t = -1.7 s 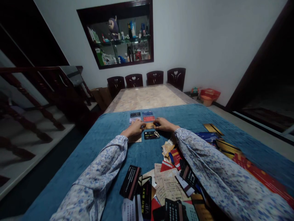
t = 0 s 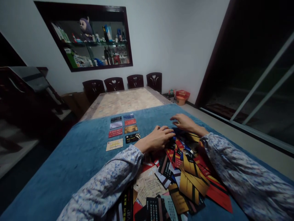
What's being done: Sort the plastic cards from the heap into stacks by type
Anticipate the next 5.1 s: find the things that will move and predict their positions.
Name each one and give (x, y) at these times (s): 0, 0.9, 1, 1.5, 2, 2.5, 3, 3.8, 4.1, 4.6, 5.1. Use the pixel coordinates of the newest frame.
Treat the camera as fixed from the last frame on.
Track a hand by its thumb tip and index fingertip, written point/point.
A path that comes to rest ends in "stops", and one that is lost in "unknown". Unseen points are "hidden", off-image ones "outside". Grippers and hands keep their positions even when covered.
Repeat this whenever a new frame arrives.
blue card with white text: hidden (170, 134) (168, 135) (163, 134) (156, 143) (149, 145) (145, 141) (143, 140) (144, 140) (141, 137) (130, 121)
left hand: (166, 142)/(176, 137) (166, 140)/(168, 140) (162, 141)/(166, 140) (161, 144)/(163, 143) (149, 149)/(149, 153) (140, 147)/(143, 147) (137, 144)/(141, 139) (135, 146)/(137, 134) (135, 147)/(137, 133) (134, 145)/(136, 132) (125, 128)/(127, 120)
right hand: (173, 122)/(169, 121) (174, 136)/(169, 134) (171, 136)/(166, 133) (170, 139)/(163, 138) (167, 147)/(157, 145) (159, 147)/(151, 146) (155, 142)/(146, 134) (153, 140)/(146, 134) (153, 142)/(146, 134) (152, 140)/(144, 132) (139, 125)/(134, 118)

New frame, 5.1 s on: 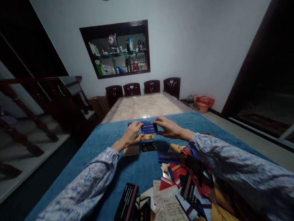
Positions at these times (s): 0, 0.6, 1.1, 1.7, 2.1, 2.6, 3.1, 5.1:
blue card with white text: (149, 128) (144, 121) (145, 122) (145, 122) stops
left hand: (142, 134)/(145, 126) (140, 125)/(141, 120) (141, 126)/(142, 123) (141, 126)/(142, 124) (141, 127)/(142, 124) (140, 125)/(142, 123) (140, 128)/(145, 123) (157, 165)/(163, 163)
right hand: (157, 133)/(152, 125) (151, 123)/(148, 120) (150, 124)/(148, 121) (150, 124)/(149, 123) (151, 125)/(150, 123) (151, 125)/(149, 122) (156, 124)/(153, 120) (171, 163)/(168, 164)

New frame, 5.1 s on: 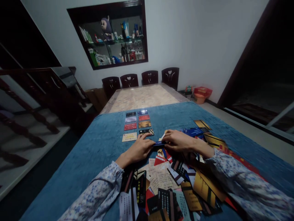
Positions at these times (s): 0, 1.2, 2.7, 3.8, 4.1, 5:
blue card with white text: (158, 144) (153, 139) (153, 135) (144, 117) (143, 112) (143, 113)
left hand: (152, 147)/(157, 146) (144, 143)/(150, 138) (145, 139)/(147, 129) (139, 122)/(141, 114) (139, 116)/(140, 112) (139, 116)/(140, 114)
right hand: (164, 145)/(162, 146) (161, 141)/(154, 134) (161, 138)/(155, 129) (151, 121)/(147, 113) (149, 115)/(145, 110) (148, 115)/(145, 111)

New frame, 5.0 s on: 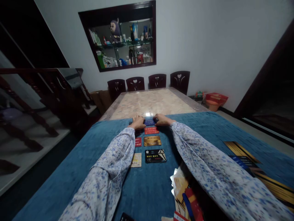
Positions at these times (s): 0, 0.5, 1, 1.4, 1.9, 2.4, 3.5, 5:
black card with brown stripe: (127, 218) (127, 218) (127, 218) (127, 218) (127, 218) (127, 218) (134, 209) (138, 181)
left hand: (145, 126)/(146, 123) (145, 126)/(146, 123) (144, 125)/(147, 122) (141, 133)/(144, 127) (132, 165)/(138, 153) (118, 189)/(128, 184) outside (122, 216)/(130, 195)
right hand: (156, 125)/(152, 120) (156, 125)/(152, 120) (156, 125)/(152, 120) (157, 126)/(154, 120) (153, 151)/(146, 147) outside outside/(142, 215) (151, 207)/(136, 192)

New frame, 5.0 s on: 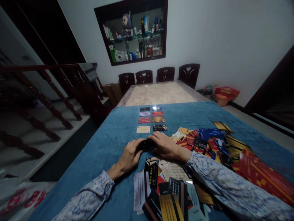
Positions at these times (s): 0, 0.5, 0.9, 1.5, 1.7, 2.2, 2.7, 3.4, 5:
black card with brown stripe: (147, 145) (146, 143) (146, 141) (146, 127) (145, 119) (145, 108) stops
left hand: (140, 150)/(144, 141) (139, 150)/(143, 138) (139, 148)/(141, 136) (138, 132)/(142, 122) (139, 124)/(142, 115) (140, 113)/(142, 107) (142, 111)/(143, 108) (141, 112)/(143, 110) unknown
right hand: (156, 149)/(147, 140) (155, 146)/(148, 138) (154, 144)/(147, 135) (154, 131)/(148, 122) (153, 123)/(148, 115) (150, 112)/(148, 107) (150, 110)/(148, 107) (150, 111)/(147, 108) (155, 107)/(153, 106)

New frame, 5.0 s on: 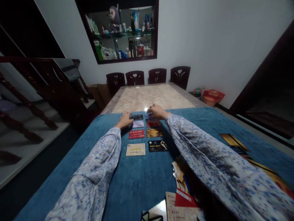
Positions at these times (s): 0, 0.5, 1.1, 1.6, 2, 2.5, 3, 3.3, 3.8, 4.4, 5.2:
black card with white text: hidden hidden hidden hidden hidden (200, 181) (183, 180) (181, 182) (181, 185) (170, 168) (166, 168)
right hand: (150, 116)/(147, 114) (158, 122)/(157, 123) (183, 146)/(182, 147) (204, 150)/(196, 146) (206, 154)/(200, 152) (198, 163)/(192, 164) (182, 167)/(183, 167) (180, 168)/(180, 170) (191, 195)/(182, 177) (180, 171)/(182, 174) (169, 165)/(167, 162)

